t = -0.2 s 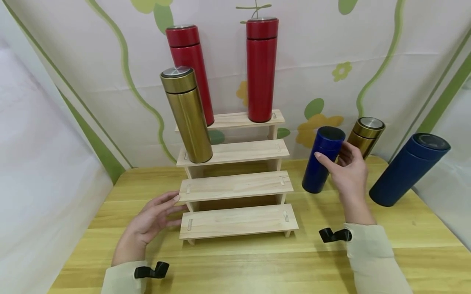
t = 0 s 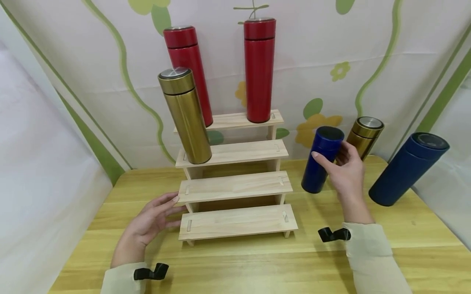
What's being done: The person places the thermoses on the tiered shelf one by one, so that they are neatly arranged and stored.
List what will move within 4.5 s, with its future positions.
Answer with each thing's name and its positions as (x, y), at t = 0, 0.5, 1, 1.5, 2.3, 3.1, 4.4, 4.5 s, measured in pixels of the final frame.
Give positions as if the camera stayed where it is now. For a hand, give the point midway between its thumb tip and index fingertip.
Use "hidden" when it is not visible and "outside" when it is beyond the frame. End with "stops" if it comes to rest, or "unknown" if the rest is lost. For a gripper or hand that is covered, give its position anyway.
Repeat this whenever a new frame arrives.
glossy royal blue thermos: (321, 160) (321, 160) (324, 161) (324, 162) (325, 163) (336, 156) (270, 159) (257, 160)
right hand: (330, 146) (329, 146) (330, 149) (330, 149) (329, 149) (339, 141) (268, 146) (254, 147)

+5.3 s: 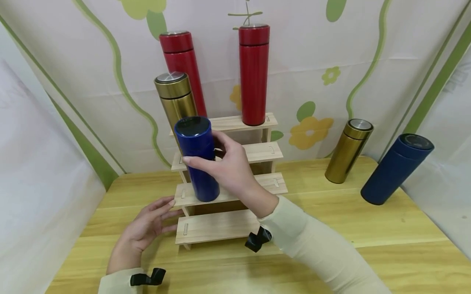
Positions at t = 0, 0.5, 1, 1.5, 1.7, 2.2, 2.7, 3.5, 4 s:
glossy royal blue thermos: (200, 161) (188, 161) stops
right hand: (192, 144) (180, 144) (176, 146) (179, 147) (183, 150) (214, 164) (248, 174) (290, 157) (333, 144)

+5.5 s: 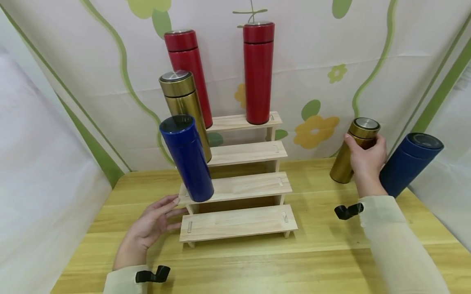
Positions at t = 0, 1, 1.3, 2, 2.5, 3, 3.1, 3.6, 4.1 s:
gold thermos: (353, 151) (352, 158) (352, 159) (331, 167) (315, 173) (311, 174) (311, 171) (303, 146) (283, 123)
right hand: (363, 131) (357, 144) (357, 146) (343, 146) (320, 156) (315, 156) (315, 153) (302, 123) (282, 94)

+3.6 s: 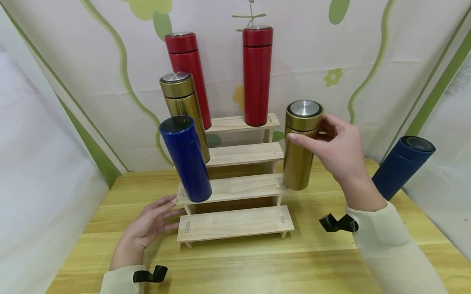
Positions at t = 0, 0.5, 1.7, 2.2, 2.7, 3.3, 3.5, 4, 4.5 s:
gold thermos: (300, 147) (280, 124) (263, 112) stops
right hand: (299, 125) (280, 96) (261, 88) (267, 89) (298, 123) (317, 161) (321, 161) (362, 153) (421, 149)

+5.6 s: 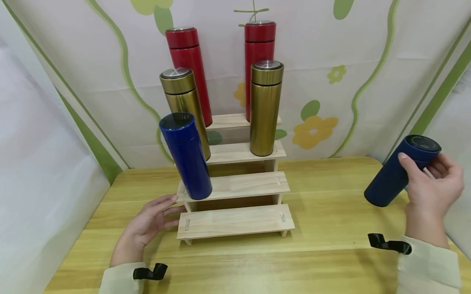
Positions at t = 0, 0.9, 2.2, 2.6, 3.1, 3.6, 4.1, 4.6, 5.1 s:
matte navy blue thermos: (400, 171) (401, 171) (365, 163) (353, 164) (330, 168) (313, 173) (318, 171) (327, 163) (296, 148)
right hand: (423, 156) (410, 160) (374, 149) (359, 151) (334, 155) (316, 161) (321, 160) (330, 150) (298, 133)

